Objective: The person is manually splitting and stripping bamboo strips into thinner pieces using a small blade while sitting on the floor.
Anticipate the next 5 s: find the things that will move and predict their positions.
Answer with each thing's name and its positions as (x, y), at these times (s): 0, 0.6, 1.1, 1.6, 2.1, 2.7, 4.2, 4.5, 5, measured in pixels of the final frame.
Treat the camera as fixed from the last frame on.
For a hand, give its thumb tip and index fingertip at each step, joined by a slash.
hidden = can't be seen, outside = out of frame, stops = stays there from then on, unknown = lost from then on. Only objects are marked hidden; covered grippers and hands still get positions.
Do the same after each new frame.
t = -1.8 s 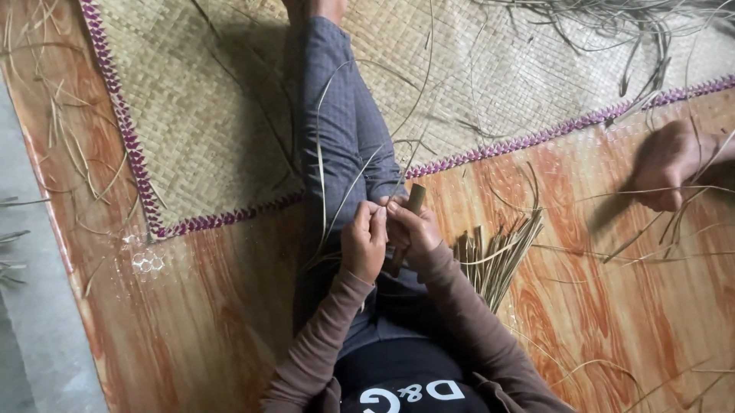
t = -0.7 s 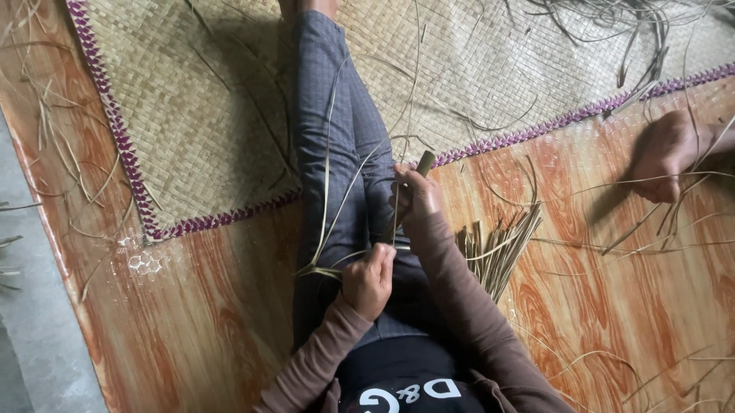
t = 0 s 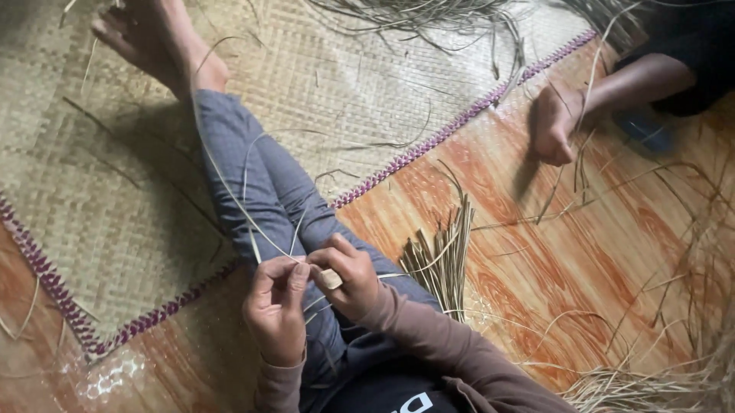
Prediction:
small knife: (328, 279) (335, 263) (326, 249) (321, 260) (327, 320) (354, 364) (342, 270) (342, 314) (356, 294)
thin bamboo strip: (296, 259) (307, 240) (306, 221) (297, 208) (284, 225) (280, 226) (295, 210) (285, 222) (292, 218)
left hand: (304, 271)/(302, 265) (312, 254)/(313, 249) (308, 223)/(310, 221) (295, 190)/(297, 191) (276, 183)/(277, 182) (277, 187)/(281, 187) (287, 188)/(291, 192) (274, 179)/(278, 178) (282, 187)/(284, 187)
right hand: (310, 270)/(308, 262) (315, 259)/(321, 257) (315, 249)/(314, 248) (313, 259)/(313, 258) (317, 327)/(319, 317) (341, 362)/(344, 359) (324, 276)/(323, 271) (332, 326)/(335, 321) (343, 309)/(347, 311)

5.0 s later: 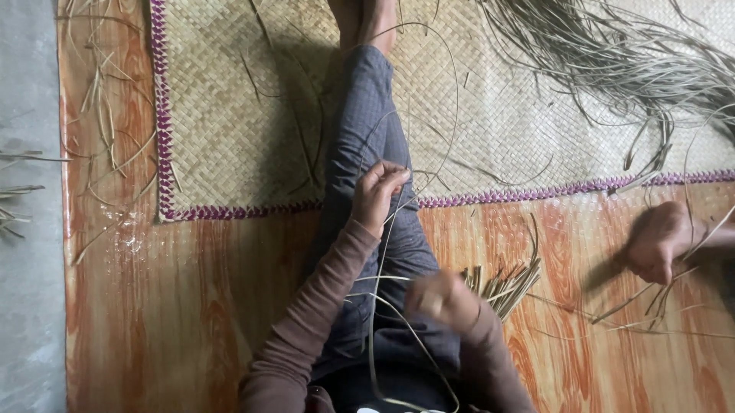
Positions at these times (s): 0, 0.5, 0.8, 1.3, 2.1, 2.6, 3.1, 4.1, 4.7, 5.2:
small knife: (427, 301) (432, 225) (429, 220) (424, 248) (401, 321) (441, 222) (433, 217) (437, 217) (427, 251) (418, 342)
thin bamboo strip: (396, 204) (417, 202) (415, 200) (409, 206) (390, 218) (423, 196) (416, 197) (418, 200) (411, 192) (399, 207)
left hand: (405, 174)/(406, 176) (417, 198)/(416, 198) (417, 194)/(416, 195) (413, 186)/(412, 190) (396, 168)/(401, 165) (421, 194)/(420, 189) (415, 197)/(414, 193) (420, 200)/(421, 199) (415, 171)/(415, 172) (402, 156)/(405, 157)
right hand: (409, 307)/(411, 311) (419, 209)/(416, 217) (413, 217)/(408, 227) (404, 245)/(403, 253) (390, 329)/(396, 328) (424, 206)/(419, 211) (407, 211)/(404, 208) (420, 208)/(413, 219) (409, 245)/(408, 246) (403, 351)/(407, 349)

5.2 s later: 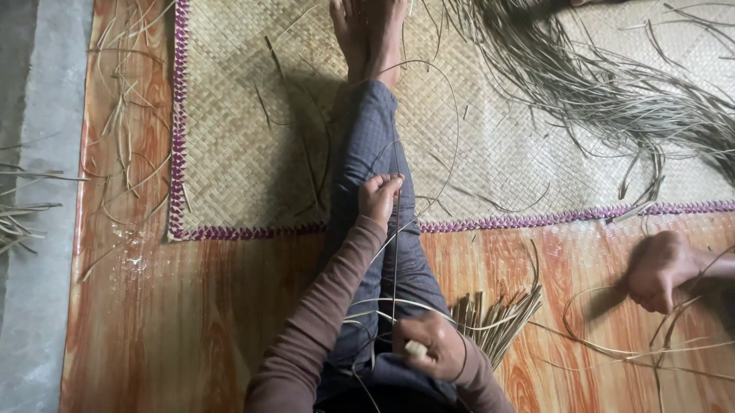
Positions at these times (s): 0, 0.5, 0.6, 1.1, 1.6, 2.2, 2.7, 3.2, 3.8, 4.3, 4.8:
small knife: (416, 349) (424, 408) outside (478, 303) (484, 262) (534, 212) (473, 252) (480, 245) (516, 232) (478, 245) (461, 255)
thin bamboo strip: (397, 224) (393, 235) (392, 235) (366, 262) (458, 238) (413, 290) (439, 244) (436, 241) (402, 240) (371, 222) (391, 245)
left hand: (399, 180)/(403, 181) (393, 173)/(396, 174) (391, 170)/(392, 171) (385, 173)/(387, 178) (455, 254)/(457, 250) (438, 250)/(440, 249) (437, 249)/(438, 246) (428, 245)/(428, 242) (403, 246)/(405, 242) (388, 241)/(384, 240) (394, 248)/(390, 248)
right hand: (402, 357)/(406, 356) outside outside (456, 298)/(451, 301) (451, 246)/(453, 239) (540, 182)/(536, 180) (474, 248)/(461, 230) (470, 235)/(466, 224) (522, 220)/(526, 227) (470, 226)/(463, 221) (454, 245)/(453, 233)

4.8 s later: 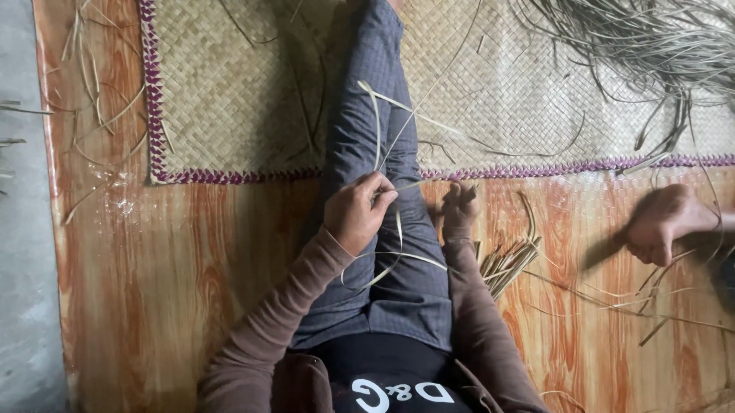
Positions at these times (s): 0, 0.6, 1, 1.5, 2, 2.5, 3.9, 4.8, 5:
small knife: (464, 200) (418, 198) (435, 176) (490, 169) (417, 186) (450, 168) (445, 173) (420, 184) (437, 171)
thin bamboo strip: (390, 189) (386, 181) (396, 217) (315, 147) (384, 193) (398, 221) (340, 186) (337, 187) (334, 207)
left hand: (396, 196)/(391, 197) (400, 203)/(397, 203) (407, 225)/(390, 236) (309, 205)/(314, 189) (393, 204)/(389, 211) (393, 223)/(393, 236) (470, 270)/(468, 263) (402, 201)/(394, 214) (402, 224)/(389, 244)
right hand: (457, 188)/(457, 175) (418, 184)/(411, 193) (425, 153)/(432, 167) (482, 152)/(486, 149) (399, 175)/(408, 193) (441, 150)/(445, 155) (439, 148)/(447, 173) (411, 163)/(414, 185) (425, 148)/(431, 173)

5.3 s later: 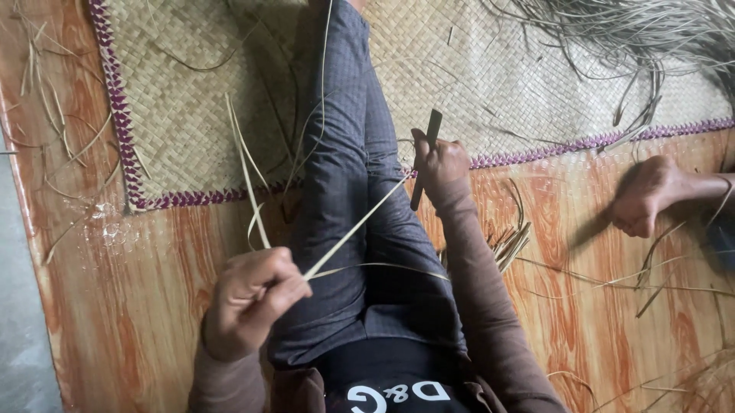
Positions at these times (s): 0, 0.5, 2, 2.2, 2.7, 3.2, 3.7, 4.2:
small knife: (426, 158) (394, 174) (386, 179) (384, 179) (409, 152) (443, 137) (382, 173) (510, 160)
thin bamboo strip: (310, 273) (274, 228) (296, 229) (296, 237) (372, 239) (347, 267) (372, 183) (297, 173)
left hand: (294, 281)/(296, 296) (350, 200)/(354, 178) (363, 202)/(366, 194) (364, 207)/(367, 202) (374, 233)/(374, 245) (334, 273)/(337, 281) (375, 183)/(373, 190) (349, 175)/(345, 180)
right hand: (416, 136)/(418, 159) (379, 156)/(389, 174) (372, 172)/(383, 186) (370, 170)/(382, 189) (401, 137)/(405, 145) (438, 114)/(440, 140) (393, 171)/(382, 187) (497, 147)/(513, 128)

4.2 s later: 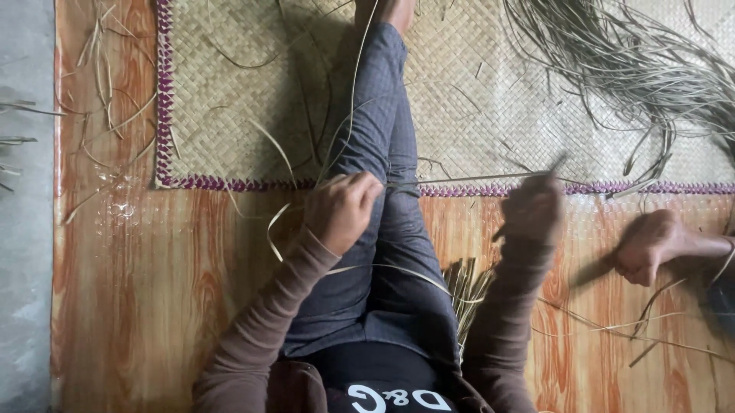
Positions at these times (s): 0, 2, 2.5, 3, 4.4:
small knife: (532, 195) (522, 198) (502, 196) (430, 201) (430, 243)
thin bamboo strip: (333, 178) (375, 203) (329, 165) (387, 172) (321, 145)
left hand: (381, 187)/(376, 191) (375, 203)/(363, 213) (387, 198)/(381, 204) (402, 197)/(391, 198) (318, 164)/(321, 157)
right hand: (521, 182)/(538, 165) (537, 165)/(505, 196) (511, 182)/(495, 204) (431, 193)/(416, 220) (439, 232)/(431, 254)

